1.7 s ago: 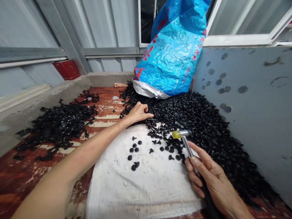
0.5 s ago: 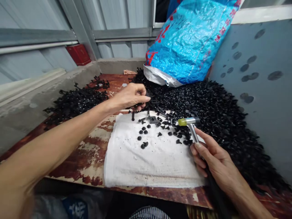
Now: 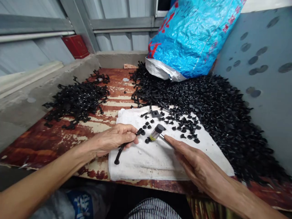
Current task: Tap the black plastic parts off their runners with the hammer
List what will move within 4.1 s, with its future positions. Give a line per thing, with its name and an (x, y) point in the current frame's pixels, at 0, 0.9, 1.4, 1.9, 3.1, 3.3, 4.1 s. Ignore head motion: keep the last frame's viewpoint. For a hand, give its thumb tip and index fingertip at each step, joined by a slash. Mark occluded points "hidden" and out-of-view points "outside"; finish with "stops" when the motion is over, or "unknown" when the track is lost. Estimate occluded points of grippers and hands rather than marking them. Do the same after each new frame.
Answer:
small hammer with yellow tip: (165, 139) (173, 143) (170, 146) (177, 145) (159, 140) (163, 138) (190, 147)
black plastic lattice runner: (127, 144) (131, 151) (133, 151) (136, 151) (137, 149) (137, 150) (147, 160)
left hand: (142, 138)/(138, 139) (145, 144)/(137, 148) (143, 148)/(137, 148) (146, 145)/(140, 149) (140, 144)/(139, 150) (140, 143)/(139, 151) (157, 158)/(146, 163)
right hand: (180, 154)/(163, 137) (183, 155)/(165, 136) (183, 159)/(165, 139) (184, 157)/(173, 138) (180, 161)/(159, 138) (184, 163)/(162, 135) (196, 158)/(183, 136)

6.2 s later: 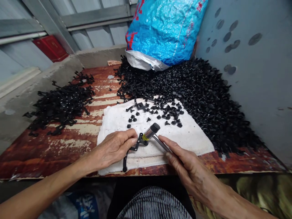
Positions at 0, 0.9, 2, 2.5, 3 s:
small hammer with yellow tip: (162, 144) (165, 145) (164, 144) (155, 128) (154, 128)
right hand: (170, 155)/(157, 136) (174, 155)/(162, 138) (174, 153)/(160, 135) (177, 152)/(155, 125) (178, 152)/(154, 125)

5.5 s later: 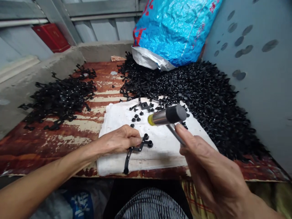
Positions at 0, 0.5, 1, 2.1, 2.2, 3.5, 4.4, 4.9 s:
small hammer with yellow tip: hidden hidden (161, 132) (161, 131) (160, 134) (148, 158) (172, 125) (176, 129)
black plastic lattice runner: (137, 148) (138, 147) (136, 147) (131, 161) (131, 161) (124, 178) (119, 129) (123, 128)
left hand: (145, 143)/(135, 148) (147, 142)/(134, 147) (146, 144)/(134, 147) (136, 128)/(134, 129) (134, 125)/(132, 127) (113, 134)/(108, 135) (124, 127)/(116, 126) (126, 125)/(119, 126)

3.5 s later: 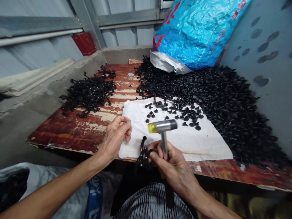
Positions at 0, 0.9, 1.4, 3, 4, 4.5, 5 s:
small hammer with yellow tip: (165, 145) (188, 120) (191, 124) (170, 123) (157, 111) (163, 111) (188, 129)
black plastic lattice runner: (144, 157) (138, 120) (140, 120) (141, 119) (141, 119) (139, 121) (150, 141)
left hand: (136, 122)/(131, 123) (143, 119)/(136, 117) (143, 118)/(138, 118) (143, 118)/(139, 116) (144, 118)/(139, 115) (142, 118)/(138, 116) (158, 132)/(148, 135)
right hand: (150, 151)/(160, 158) (176, 125)/(183, 130) (180, 129)/(186, 133) (176, 131)/(165, 116) (172, 128)/(155, 109) (170, 125)/(156, 109) (194, 136)/(183, 122)

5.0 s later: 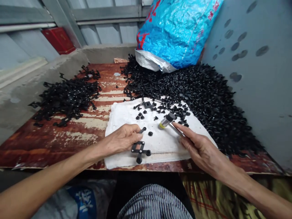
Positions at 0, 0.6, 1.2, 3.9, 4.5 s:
small hammer with yellow tip: (177, 129) (174, 132) (174, 131) (164, 129) (169, 126)
left hand: (147, 136)/(137, 140) (151, 137)/(144, 145) (151, 137)/(145, 145) (150, 137)/(140, 143) (150, 136)/(141, 143)
right hand: (183, 135)/(172, 122) (183, 140)/(169, 126) (183, 140)/(171, 126) (183, 151)/(165, 124) (170, 137)/(161, 132)

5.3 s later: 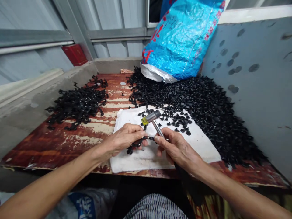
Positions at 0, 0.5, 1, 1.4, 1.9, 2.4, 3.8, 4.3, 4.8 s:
small hammer with yellow tip: (158, 130) (177, 135) (176, 136) (176, 137) (163, 125) (151, 114) (178, 126) (186, 126) (194, 125)
black plastic lattice runner: (138, 142) (135, 131) (136, 131) (136, 131) (133, 131) (134, 132) hidden hidden hidden
left hand: (154, 133)/(146, 140) (143, 127)/(138, 133) (144, 127)/(137, 133) (144, 128)/(137, 133) (141, 129)/(136, 133) (139, 129)/(135, 132) (138, 106)/(140, 107) unknown
right hand: (153, 136)/(156, 142) (167, 137)/(171, 143) (169, 138)/(171, 145) (169, 138)/(171, 145) (167, 132)/(157, 120) (160, 126)/(148, 112) (177, 127)/(176, 120) unknown

